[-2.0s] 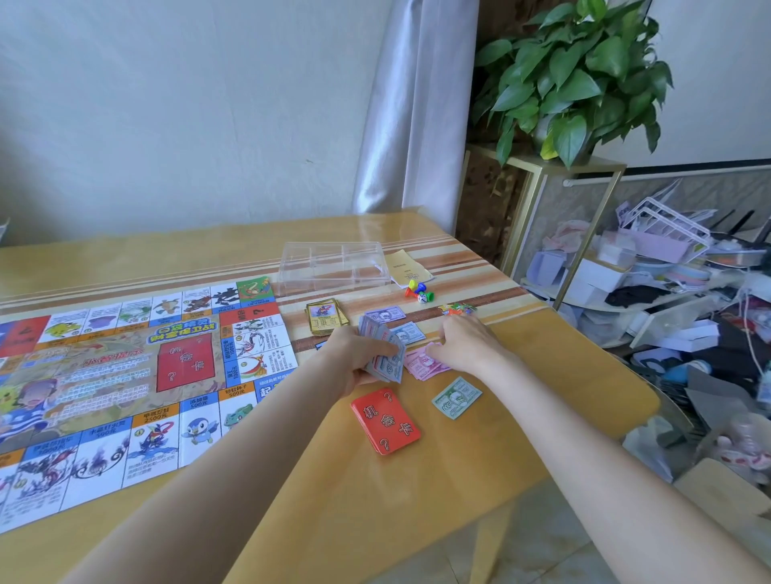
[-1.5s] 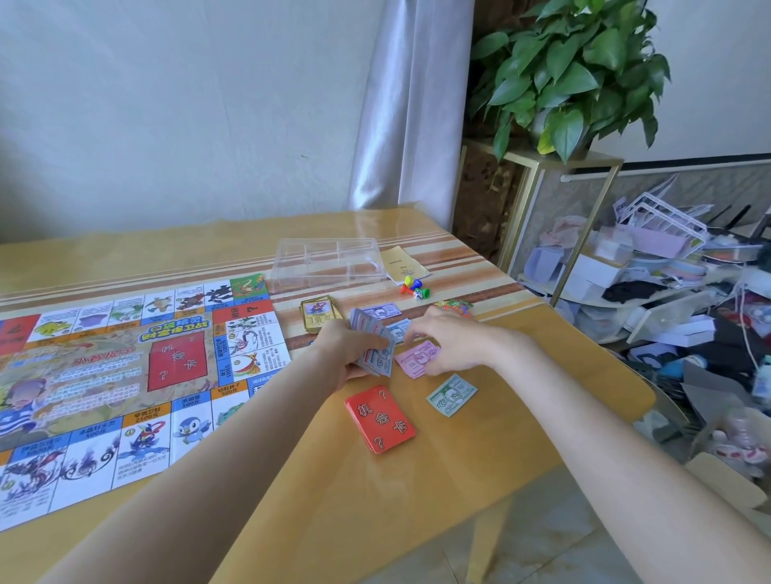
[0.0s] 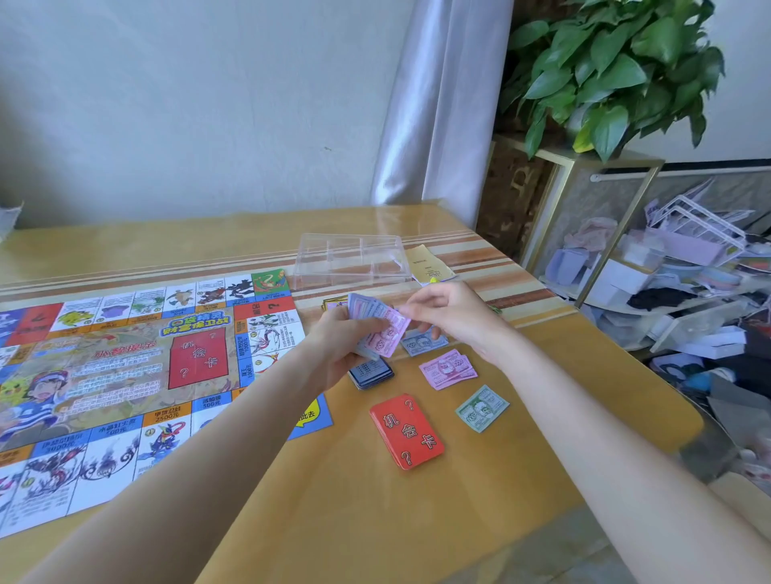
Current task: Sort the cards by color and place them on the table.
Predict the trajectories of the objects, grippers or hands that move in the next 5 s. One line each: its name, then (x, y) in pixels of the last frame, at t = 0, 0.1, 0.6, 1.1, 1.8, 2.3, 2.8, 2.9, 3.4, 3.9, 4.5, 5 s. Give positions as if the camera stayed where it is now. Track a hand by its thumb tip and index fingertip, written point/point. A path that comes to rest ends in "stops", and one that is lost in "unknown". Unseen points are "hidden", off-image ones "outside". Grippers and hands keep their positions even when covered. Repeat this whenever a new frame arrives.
stack of mixed play money: (371, 323) (378, 323) (394, 353) (399, 358) (388, 326) (375, 313) (374, 313) (370, 313) (358, 315) (383, 331) (379, 313) (399, 332)
pink play banknote: (388, 332) (397, 338) (443, 365) stops
blue play banknote: hidden hidden (395, 363) (401, 365) (404, 340) (400, 322) (407, 330) (406, 330) (426, 317) (425, 338) stops
green play banknote: hidden hidden hidden hidden hidden hidden hidden hidden (372, 327) (387, 343) (398, 316) (434, 345)
left hand: (389, 325)/(386, 317) (401, 326)/(396, 322) (403, 348)/(401, 340) (408, 353)/(406, 348) (411, 324)/(416, 324) (394, 321)/(403, 308) (394, 325)/(405, 304) (393, 327)/(403, 304) (379, 322)/(379, 305) (399, 336)/(401, 319) (387, 317)/(402, 309) (416, 344)/(424, 329)
right hand: (401, 308)/(404, 310) (400, 323)/(404, 316) (460, 355)/(457, 348) (453, 388)/(430, 359) (416, 326)/(416, 309) (413, 306)/(409, 300) (417, 315)/(413, 308) (413, 318)/(407, 305) (439, 314)/(440, 304) (442, 333)/(452, 341) (397, 323)/(391, 290) (431, 337)/(439, 326)

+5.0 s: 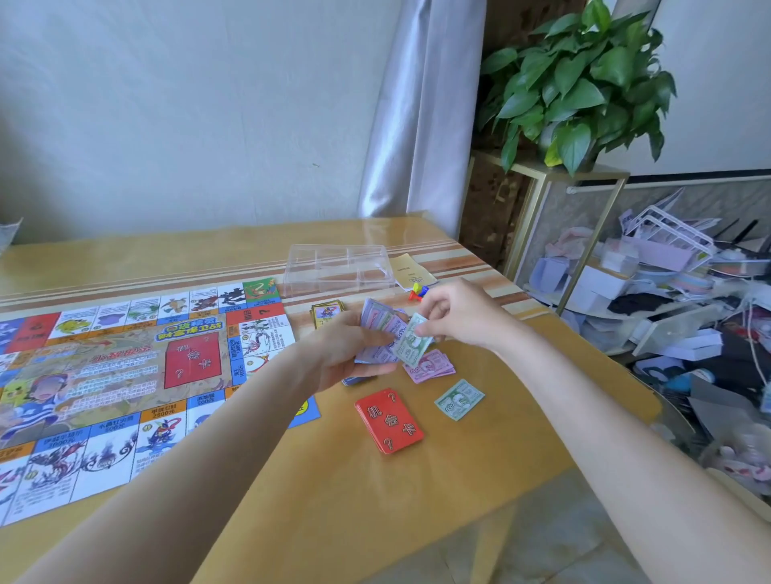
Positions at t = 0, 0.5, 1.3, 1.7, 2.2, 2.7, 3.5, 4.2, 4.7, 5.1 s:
stack of mixed play money: (381, 330) (399, 345) (378, 323) (335, 302) (337, 309) (347, 305) (397, 351) (358, 320) (344, 309) (367, 322)
green play banknote: (413, 341) (461, 404) (462, 405) (462, 405) (462, 405) (462, 405) hidden hidden hidden hidden
purple play banknote: hidden (413, 353) (409, 337) (423, 293) (386, 316) (389, 318) (394, 322) hidden hidden hidden
green play banknote: hidden hidden hidden (349, 305) (351, 312) (376, 312) (461, 402) stops
purple play banknote: hidden hidden hidden hidden hidden hidden (413, 358) (398, 320) (392, 316) (393, 316)
pink play banknote: hidden hidden hidden hidden hidden hidden hidden hidden (356, 316) (388, 334)
left hand: (396, 341)/(404, 326) (412, 354)/(412, 341) (386, 329)/(393, 316) (345, 307)/(341, 295) (348, 315)/(348, 304) (359, 310)/(361, 302) (407, 367)/(404, 352) (381, 330)/(381, 328) (354, 319)/(357, 309) (377, 321)/(380, 319)
right hand: (411, 335)/(418, 323) (462, 402)/(468, 380) (412, 325)/(407, 315) (436, 290)/(437, 280) (400, 301)/(398, 297) (376, 300)/(377, 293) (459, 396)/(459, 386) (409, 319)/(412, 309) (388, 290)/(394, 290) (383, 329)/(387, 318)

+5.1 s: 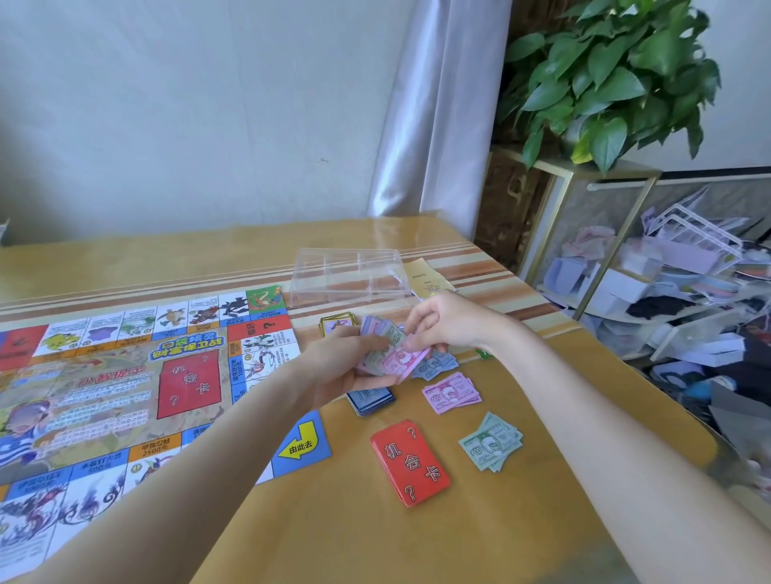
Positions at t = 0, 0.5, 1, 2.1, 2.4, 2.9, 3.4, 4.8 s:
stack of mixed play money: (383, 343) (388, 346) (402, 356) (411, 380) (393, 370) (394, 346) (341, 314) (402, 358)
pink play banknote: (406, 355) (451, 395) (451, 395) hidden hidden hidden hidden hidden
green play banknote: hidden (401, 356) (428, 376) (492, 444) stops
purple play banknote: hidden hidden hidden hidden (410, 380) (417, 355) (406, 326) hidden
pink play banknote: hidden hidden hidden hidden hidden hidden (349, 317) (409, 364)
left hand: (394, 342)/(397, 340) (403, 356)/(399, 345) (422, 366)/(417, 359) (426, 391)/(430, 383) (413, 385)/(408, 368) (415, 356)/(403, 348) (358, 319)/(359, 315) (416, 372)/(428, 364)
right hand: (400, 351)/(405, 338) (428, 362)/(446, 353) (436, 371)/(425, 349) (447, 385)/(448, 375) (450, 372)/(454, 356) (422, 340)/(431, 352) (415, 324)/(423, 323) (417, 352)/(425, 348)

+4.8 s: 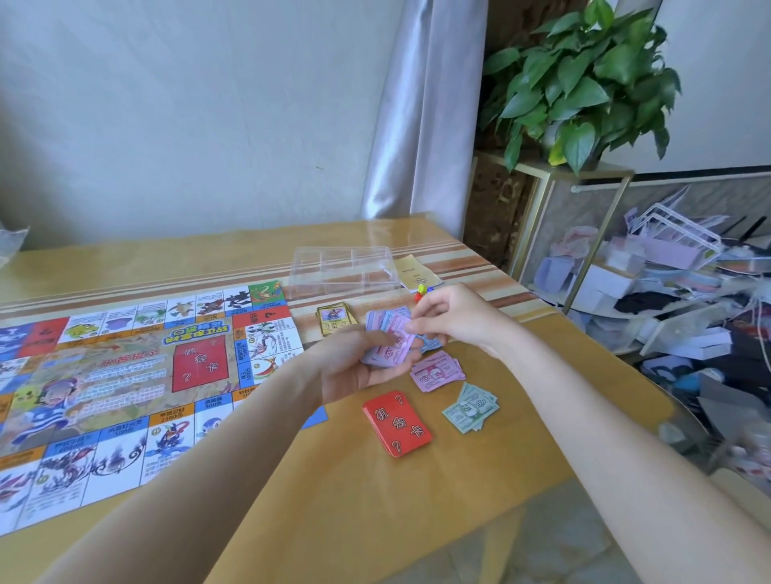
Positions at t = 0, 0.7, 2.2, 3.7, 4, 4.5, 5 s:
stack of mixed play money: (389, 334) (385, 342) (374, 324) (394, 345) (389, 346) (384, 317) (335, 296)
pink play banknote: (396, 341) (439, 375) (439, 375) (434, 368) stops
blue play banknote: hidden (390, 349) (414, 339) stops
purple play banknote: hidden hidden hidden hidden (396, 354) (398, 329) (395, 317)
left hand: (401, 345)/(412, 339) (398, 350)/(397, 340) (385, 332)/(381, 326) (409, 357)/(404, 351) (408, 355)/(404, 352) (393, 324)/(402, 321) (344, 299)/(344, 295)
right hand: (403, 328)/(410, 325) (444, 371)/(442, 352) (418, 348)/(405, 325) (438, 385)/(414, 352) (445, 377)/(415, 348) (400, 319)/(402, 309) (397, 305)/(398, 297)

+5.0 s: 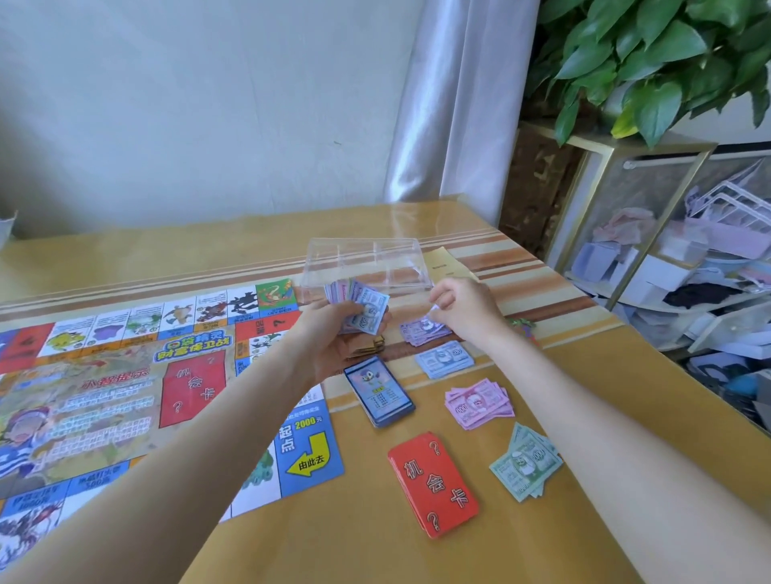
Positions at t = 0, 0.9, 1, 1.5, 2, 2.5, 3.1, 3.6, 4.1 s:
stack of mixed play money: (355, 305) (395, 328) (391, 324) (395, 327) (385, 320) (383, 315) (375, 312) (381, 306) (413, 338)
blue play banknote: (367, 311) (427, 332) (434, 328) (448, 362) stops
purple play banknote: hidden hidden hidden (408, 334) (407, 330) (406, 328) (426, 326) (420, 332) hidden
green play banknote: hidden hidden hidden hidden hidden hidden (385, 317) (392, 312) (429, 353)
left hand: (365, 310)/(366, 302) (414, 337)/(418, 330) (403, 331)/(408, 325) (405, 339)/(409, 331) (402, 323)/(403, 316) (401, 322)/(399, 312) (390, 310)/(382, 309) (397, 303)/(390, 305) (428, 341)/(434, 338)
right hand: (429, 313)/(429, 303) (438, 317)/(429, 305) (449, 317)/(438, 303) (427, 310)/(428, 307) (409, 316)/(410, 303) (413, 318)/(414, 307) (439, 324)/(449, 331) (424, 322)/(429, 310) (430, 347)/(432, 329)

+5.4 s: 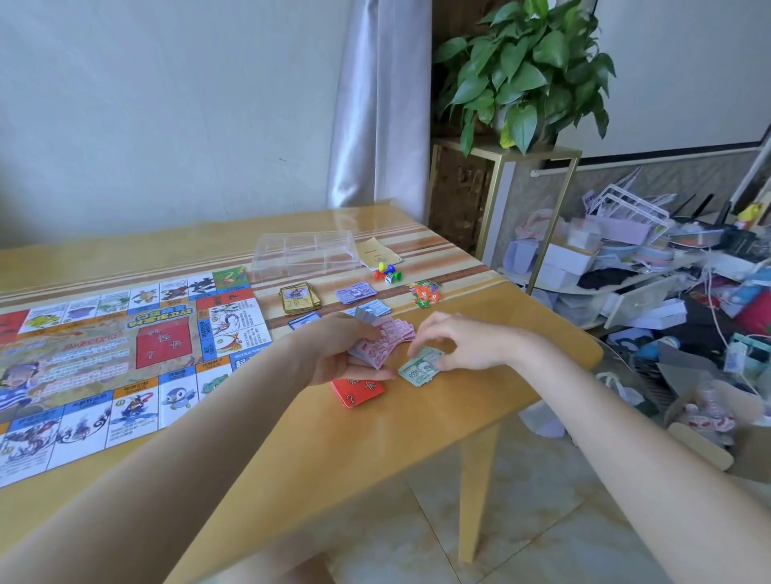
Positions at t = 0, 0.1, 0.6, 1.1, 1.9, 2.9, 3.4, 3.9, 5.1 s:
stack of mixed play money: (372, 337) (381, 342) (365, 327) (351, 314) (344, 306) (347, 297) (335, 301) (351, 308) (371, 322)
pink play banknote: (377, 344) (385, 349) (371, 333) (355, 320) (369, 319) (396, 335) hidden hidden hidden
pink play banknote: hidden hidden hidden hidden hidden (372, 320) (392, 322) (392, 335) hidden
green play banknote: hidden hidden hidden hidden hidden hidden (344, 312) (359, 321) (403, 349)
left hand: (380, 343)/(386, 337) (385, 346)/(390, 341) (373, 330)/(376, 323) (358, 316)/(356, 312) (358, 313)/(363, 306) (366, 312)/(370, 299) (349, 315)/(341, 306) (364, 325)/(357, 315) (382, 336)/(385, 325)
right hand: (431, 366)/(405, 359) (433, 366)/(405, 355) (415, 346)/(414, 332) (407, 338)/(381, 322) (372, 303)/(371, 297) (373, 313)/(375, 292) (399, 318)/(404, 322) (398, 341)/(381, 319) (417, 342)/(404, 330)

